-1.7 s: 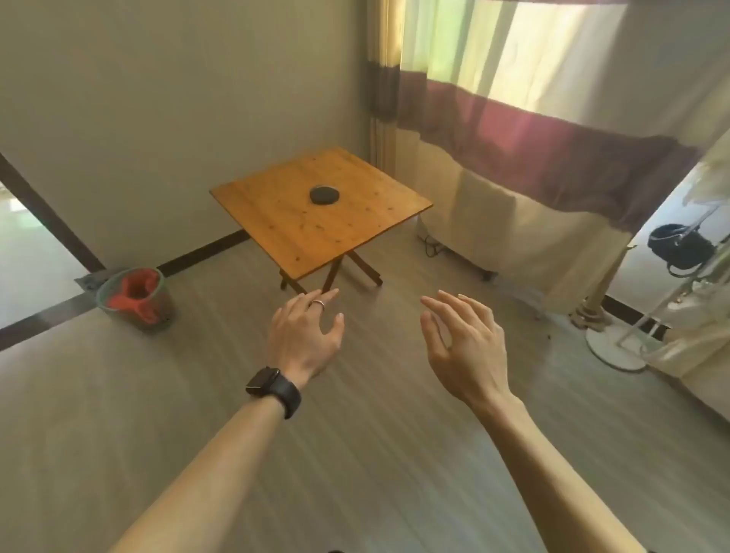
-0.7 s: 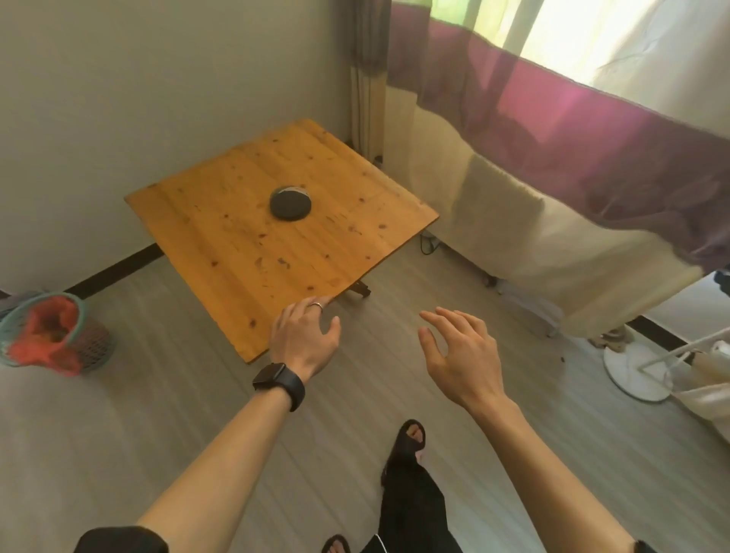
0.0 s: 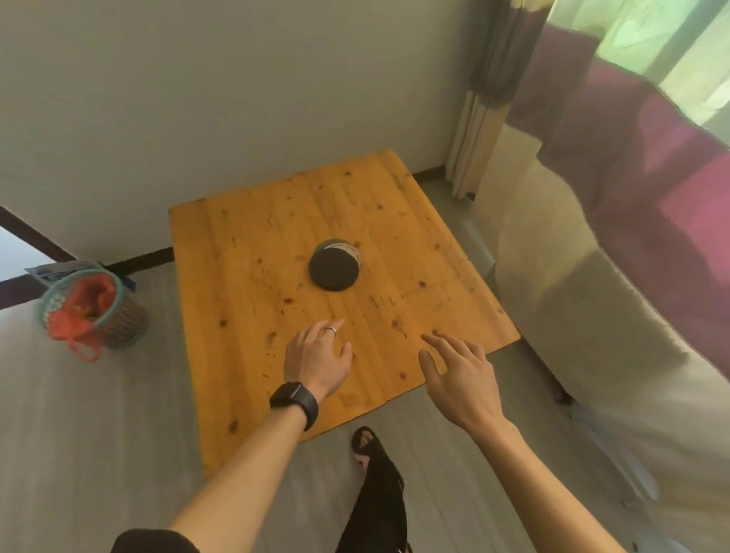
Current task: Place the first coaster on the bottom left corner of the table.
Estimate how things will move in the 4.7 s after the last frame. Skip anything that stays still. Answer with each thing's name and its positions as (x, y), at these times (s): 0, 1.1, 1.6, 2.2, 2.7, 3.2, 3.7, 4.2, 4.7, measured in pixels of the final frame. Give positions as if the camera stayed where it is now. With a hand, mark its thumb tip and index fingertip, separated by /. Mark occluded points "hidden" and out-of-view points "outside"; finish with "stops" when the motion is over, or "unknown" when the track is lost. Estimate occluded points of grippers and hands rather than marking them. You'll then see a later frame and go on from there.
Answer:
brown coaster with steaming cup: (333, 268) (335, 268) (324, 252) (378, 311) (377, 357) stops
left hand: (347, 341)/(340, 321) (345, 287)/(336, 270) (317, 253)/(314, 253) (355, 302)/(353, 306) (357, 359)/(352, 359) (346, 366)/(346, 373) (349, 366)/(346, 372) (349, 371)/(345, 356) (334, 312)/(323, 302)
right hand: (423, 351)/(423, 334) (377, 281)/(382, 264) (376, 282)/(381, 264) (387, 308)/(388, 304) (399, 350)/(401, 352) (387, 348)/(392, 349) (386, 344)/(390, 344) (388, 347)/(389, 346) (364, 292)/(367, 291)

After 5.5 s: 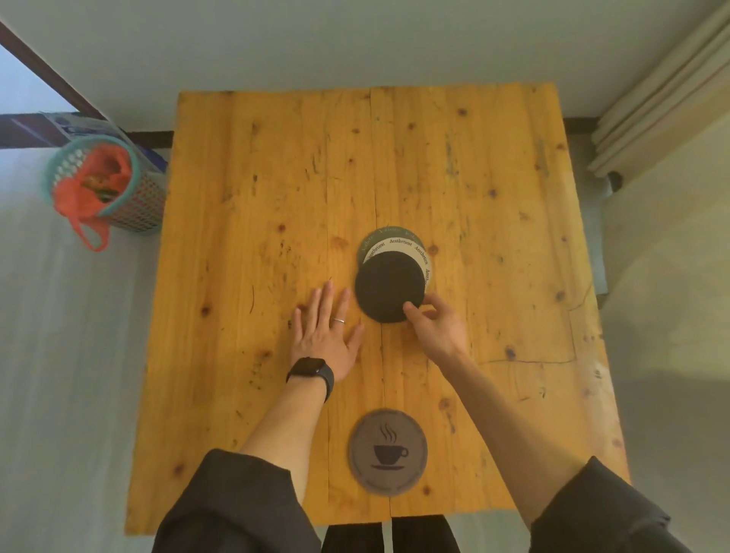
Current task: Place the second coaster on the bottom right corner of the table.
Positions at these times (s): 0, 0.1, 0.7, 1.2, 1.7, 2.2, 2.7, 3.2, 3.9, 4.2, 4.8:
grey coaster with cream teapot: (390, 286) (408, 294) (654, 494) outside outside outside (626, 219) (559, 243) (553, 255) stops
left hand: (359, 325)/(341, 290) (361, 313)/(342, 297) (594, 468)/(588, 437) outside outside outside (619, 243)/(589, 247) (562, 265)/(556, 277) (552, 278)/(546, 284) (549, 278)/(542, 283) (548, 279)/(532, 284)
right hand: (410, 300)/(414, 295) (432, 308)/(431, 301) (698, 548)/(698, 531) outside outside outside (637, 185)/(628, 179) (548, 220)/(535, 218) (541, 230)/(541, 226) (539, 230)/(542, 223) (546, 228)/(533, 226)

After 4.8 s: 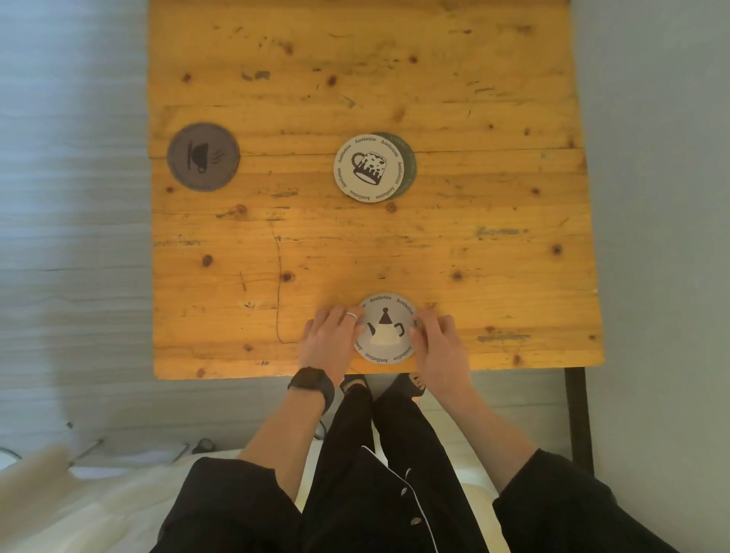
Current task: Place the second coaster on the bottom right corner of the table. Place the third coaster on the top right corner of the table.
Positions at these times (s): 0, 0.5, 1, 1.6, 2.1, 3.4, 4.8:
beige coaster with patterned mug: (368, 168) (368, 168) (371, 172) (429, 261) (553, 374) outside (535, 150)
left hand: (358, 323)/(356, 312) (347, 246)/(338, 227) (342, 226)/(320, 190) (365, 238)/(348, 218) (541, 350)/(524, 339) outside (532, 176)/(531, 187)
right hand: (415, 328)/(419, 319) (395, 243)/(398, 239) (364, 184)/(413, 167) (449, 257)/(449, 246) (588, 380)/(583, 371) outside (530, 126)/(526, 124)

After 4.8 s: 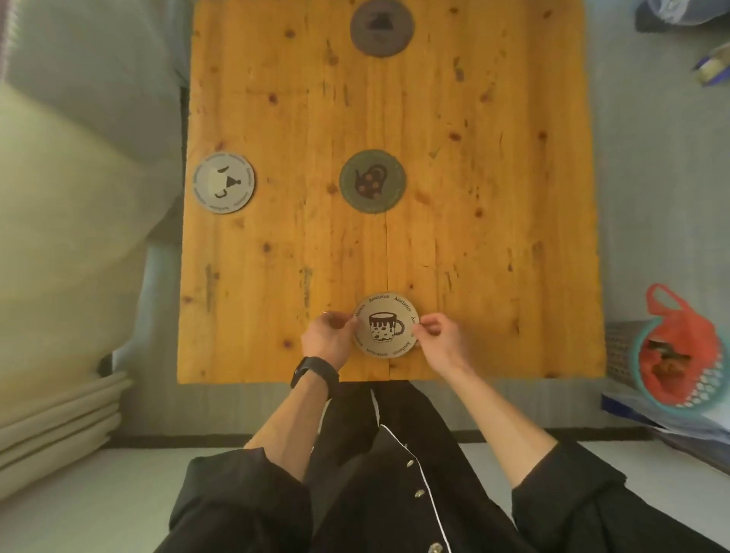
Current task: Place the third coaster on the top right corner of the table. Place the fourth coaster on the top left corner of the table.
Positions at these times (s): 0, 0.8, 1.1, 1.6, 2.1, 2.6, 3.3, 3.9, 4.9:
green coaster with dotted teapot: (372, 181) (372, 181) (372, 181) (372, 181) (372, 181) (372, 181) (368, 177) (411, 266) outside
left hand: (355, 315)/(349, 318) (361, 317)/(354, 324) (360, 319)/(355, 326) (361, 318)/(354, 326) (348, 340)/(358, 323) (345, 235)/(330, 199) (346, 221)/(324, 189) (371, 224)/(378, 244) outside/(729, 347)
right hand: (413, 324)/(416, 321) (417, 325)/(422, 325) (416, 325)/(422, 325) (415, 326)/(421, 328) (414, 331)/(409, 315) (389, 233)/(400, 223) (372, 192)/(402, 182) (409, 293)/(414, 277) outside

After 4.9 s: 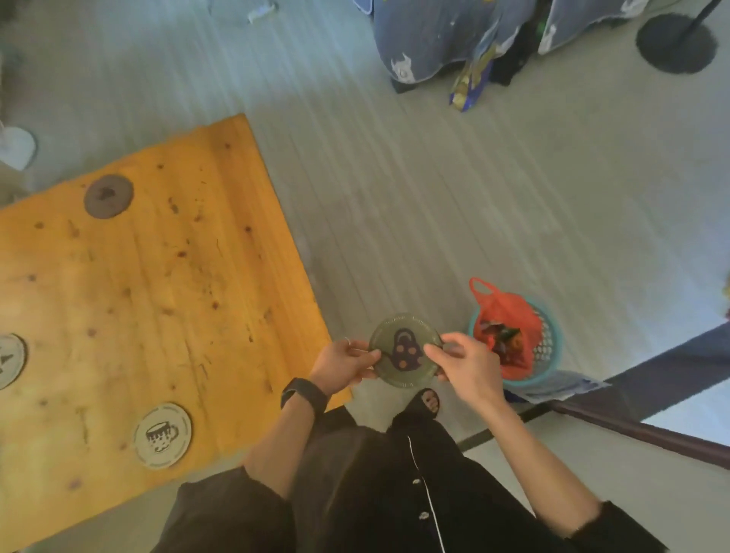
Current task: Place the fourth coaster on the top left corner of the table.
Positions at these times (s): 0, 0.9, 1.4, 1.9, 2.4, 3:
green coaster with dotted teapot: (405, 350) (270, 216) (266, 220) (259, 250) stops
left hand: (380, 353)/(372, 352) (253, 237)/(260, 246) (262, 239)/(266, 246) (257, 270)/(265, 272) (256, 273)/(264, 276) (258, 271)/(251, 279)
right hand: (425, 346)/(435, 339) (275, 194)/(279, 190) (261, 203)/(261, 202) (246, 230)/(253, 232) (249, 234)/(255, 232) (250, 236)/(255, 231)

